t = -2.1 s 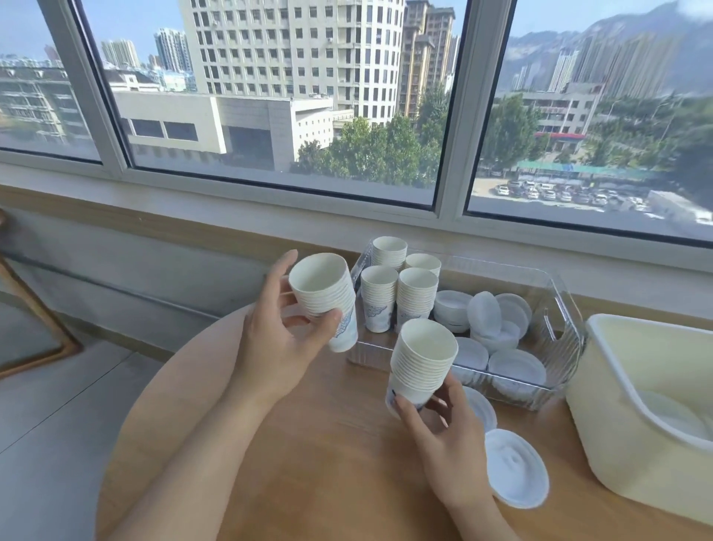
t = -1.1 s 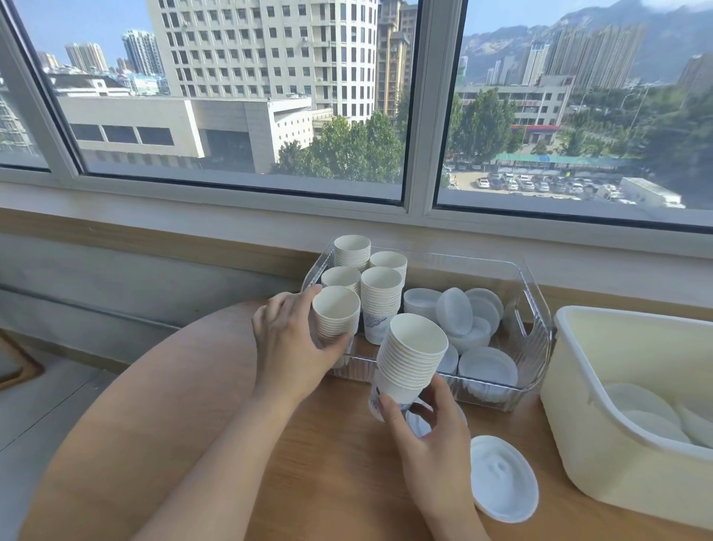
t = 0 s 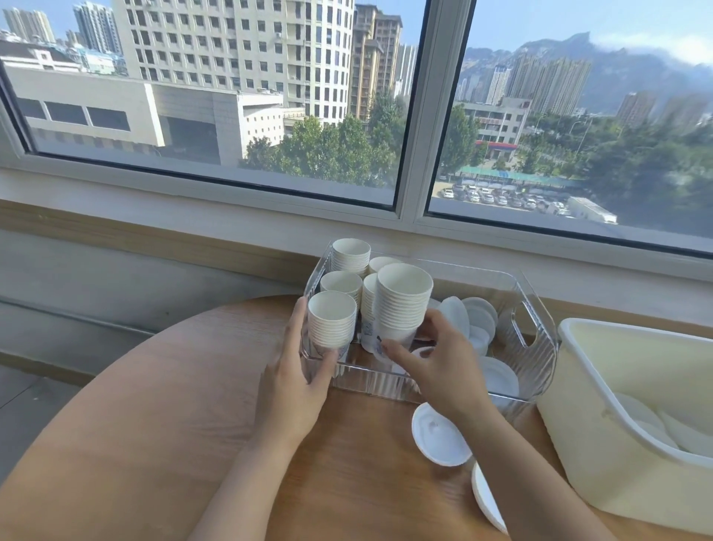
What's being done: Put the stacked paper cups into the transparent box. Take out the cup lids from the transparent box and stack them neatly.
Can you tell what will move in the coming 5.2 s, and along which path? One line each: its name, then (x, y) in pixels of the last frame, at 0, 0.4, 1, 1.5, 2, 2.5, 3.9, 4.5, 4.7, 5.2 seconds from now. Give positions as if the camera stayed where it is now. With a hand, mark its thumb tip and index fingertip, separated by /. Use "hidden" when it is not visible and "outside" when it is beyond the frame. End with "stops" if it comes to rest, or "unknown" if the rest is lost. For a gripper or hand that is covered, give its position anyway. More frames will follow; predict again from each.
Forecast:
stack of white paper cups: (400, 309) (381, 326) (375, 331) stops
white cup lid stack: (441, 435) (441, 435) (441, 435) (441, 435) (441, 435) (443, 436) (461, 430) (475, 449) (476, 457) (412, 402)
white plastic cup lid: (486, 498) (486, 498) (486, 498) (486, 498) (482, 478) (485, 455) (445, 417) hidden hidden hidden
left hand: (335, 352)/(299, 297) (342, 368)/(298, 304) (342, 365)/(296, 304) (380, 396)/(343, 348) (467, 476)/(441, 392) (458, 470)/(437, 389) (491, 479)/(459, 391) (504, 499)/(481, 409) (511, 512)/(480, 407) (446, 430)/(408, 364)
right hand: (383, 347)/(401, 325) (366, 365)/(382, 343) (355, 350)/(380, 335) (470, 402)/(463, 391) (478, 502)/(481, 421) (475, 475)/(479, 420) (490, 462)/(485, 463) (497, 464)/(480, 414) (494, 467)/(465, 424) (484, 390)/(470, 363)

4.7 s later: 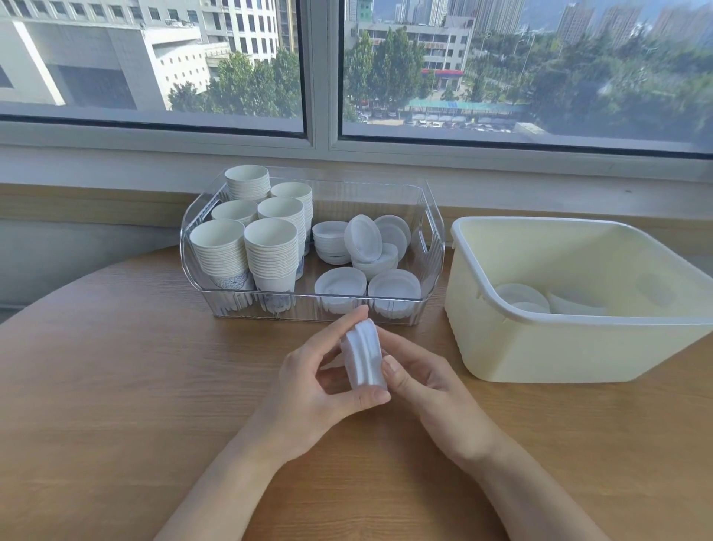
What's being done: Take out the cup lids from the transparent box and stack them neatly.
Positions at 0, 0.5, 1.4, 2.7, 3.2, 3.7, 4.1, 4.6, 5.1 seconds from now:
white cup lid stack: (362, 356) (303, 318) (318, 318) (344, 337) (347, 337) (352, 341) (349, 344) (346, 343) (340, 339)
nested white cup lids: (340, 286) (340, 286) (350, 303) (361, 333) (367, 332) (372, 336) hidden hidden hidden
left hand: (391, 395)/(368, 310) (334, 337)/(297, 283) (349, 345)/(320, 284) (363, 378)/(347, 300) (368, 375)/(346, 301) (371, 388)/(350, 298) (372, 388)/(353, 302) (369, 382)/(349, 306) (360, 375)/(341, 303)
right hand: (379, 361)/(355, 329) (380, 297)/(364, 273) (366, 331)/(360, 332) (358, 354)/(355, 309) (362, 356)/(367, 299) (362, 359)/(361, 307) (361, 367)/(359, 314) (357, 359)/(352, 313) (357, 354)/(352, 340)

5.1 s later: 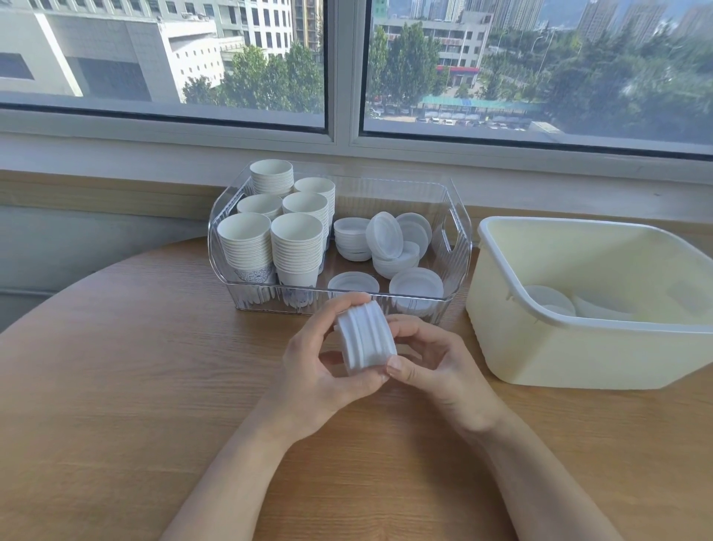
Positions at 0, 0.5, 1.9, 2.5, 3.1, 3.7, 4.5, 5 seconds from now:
white cup lid stack: (365, 336) (363, 334) (320, 321) (345, 332) (360, 343) (322, 323) (323, 318) (351, 326)
white plastic cup lid: hidden hidden (372, 339) (384, 322) (378, 338) hidden hidden hidden
white plastic cup lid: (353, 286) (353, 286) (353, 286) (353, 286) (353, 286) (353, 286) (367, 271) (373, 319)
left hand: (387, 373)/(368, 300) (389, 372)/(367, 300) (354, 345)/(325, 285) (378, 367)/(357, 298) (395, 381)/(372, 304) (356, 350)/(325, 288) (364, 346)/(328, 281) (383, 360)/(355, 288)
right hand: (385, 352)/(377, 338) (389, 345)/(376, 338) (374, 294)/(361, 287) (405, 345)/(402, 345) (393, 356)/(374, 369) (391, 282)/(366, 280) (388, 306)/(383, 296) (401, 331)/(380, 342)

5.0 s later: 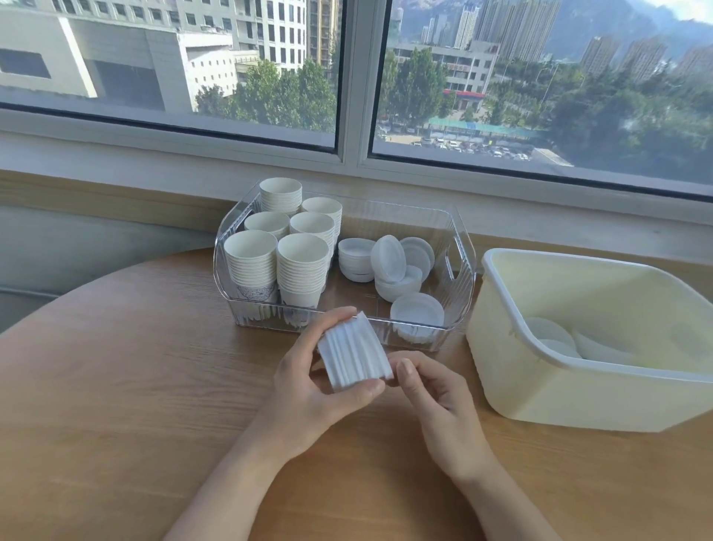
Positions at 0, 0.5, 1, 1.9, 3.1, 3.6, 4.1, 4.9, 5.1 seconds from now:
white cup lid stack: (352, 352) (364, 373) (367, 374) (342, 349) (323, 332) (330, 330) (346, 343) (347, 355) (340, 352)
nested white cup lids: (389, 259) (389, 259) (389, 259) (389, 259) (378, 303) (355, 324) hidden hidden hidden
left hand: (383, 390)/(358, 314) (395, 414)/(380, 343) (397, 418)/(382, 335) (381, 384)/(351, 315) (362, 360)/(327, 295) (361, 357)/(323, 290) (375, 377)/(348, 304) (380, 396)/(357, 316) (371, 385)/(351, 314)
right hand: (402, 360)/(380, 369) (396, 367)/(379, 353) (391, 385)/(386, 340) (373, 353)/(383, 316) (388, 335)/(386, 336) (367, 361)/(363, 354) (378, 348)/(377, 318) (367, 366)/(381, 318) (360, 356)/(373, 316)

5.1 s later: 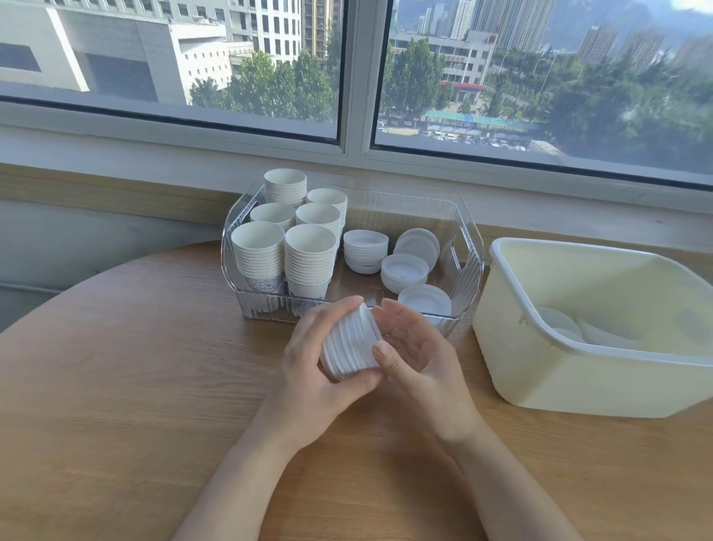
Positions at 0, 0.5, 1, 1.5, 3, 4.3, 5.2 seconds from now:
white cup lid stack: (351, 341) (327, 326) (329, 327) (328, 327) (364, 354) (335, 327) (353, 335)
nested white cup lids: (365, 245) (361, 245) (363, 247) (368, 257) (385, 348) hidden hidden
nested white cup lids: hidden hidden hidden (358, 266) (358, 266) (356, 264) (376, 326)
left hand: (383, 373)/(362, 304) (353, 347)/(320, 287) (356, 349)/(324, 288) (355, 349)/(323, 288) (398, 392)/(380, 307) (359, 354)/(329, 288) (378, 371)/(355, 296)
right hand: (372, 345)/(383, 305) (374, 256)/(371, 233) (393, 257)/(381, 260) (391, 273)/(387, 274) (392, 364)/(404, 315) (375, 260)/(368, 263) (395, 354)/(391, 361)

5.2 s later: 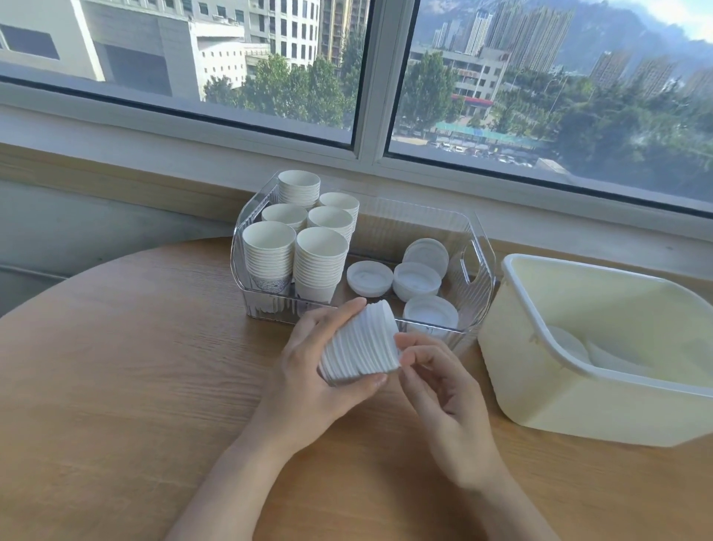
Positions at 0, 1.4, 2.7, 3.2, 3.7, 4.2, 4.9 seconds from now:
white cup lid stack: (359, 342) (326, 371) (199, 332) stops
nested white cup lids: (370, 278) (370, 278) (370, 278) (390, 277) (393, 285) (426, 264) (393, 346)
left hand: (384, 381)/(365, 304) (360, 425)/(316, 345) (335, 319)/(310, 271) (407, 282)/(408, 267) (405, 289)/(409, 283) (411, 289)/(418, 282) (427, 400)/(388, 301)
right hand: (403, 365)/(398, 372) (359, 400)/(375, 345) (407, 367)/(423, 324) (452, 344)/(466, 319) (449, 343)/(464, 318) (460, 332)/(469, 313) (431, 355)/(414, 342)

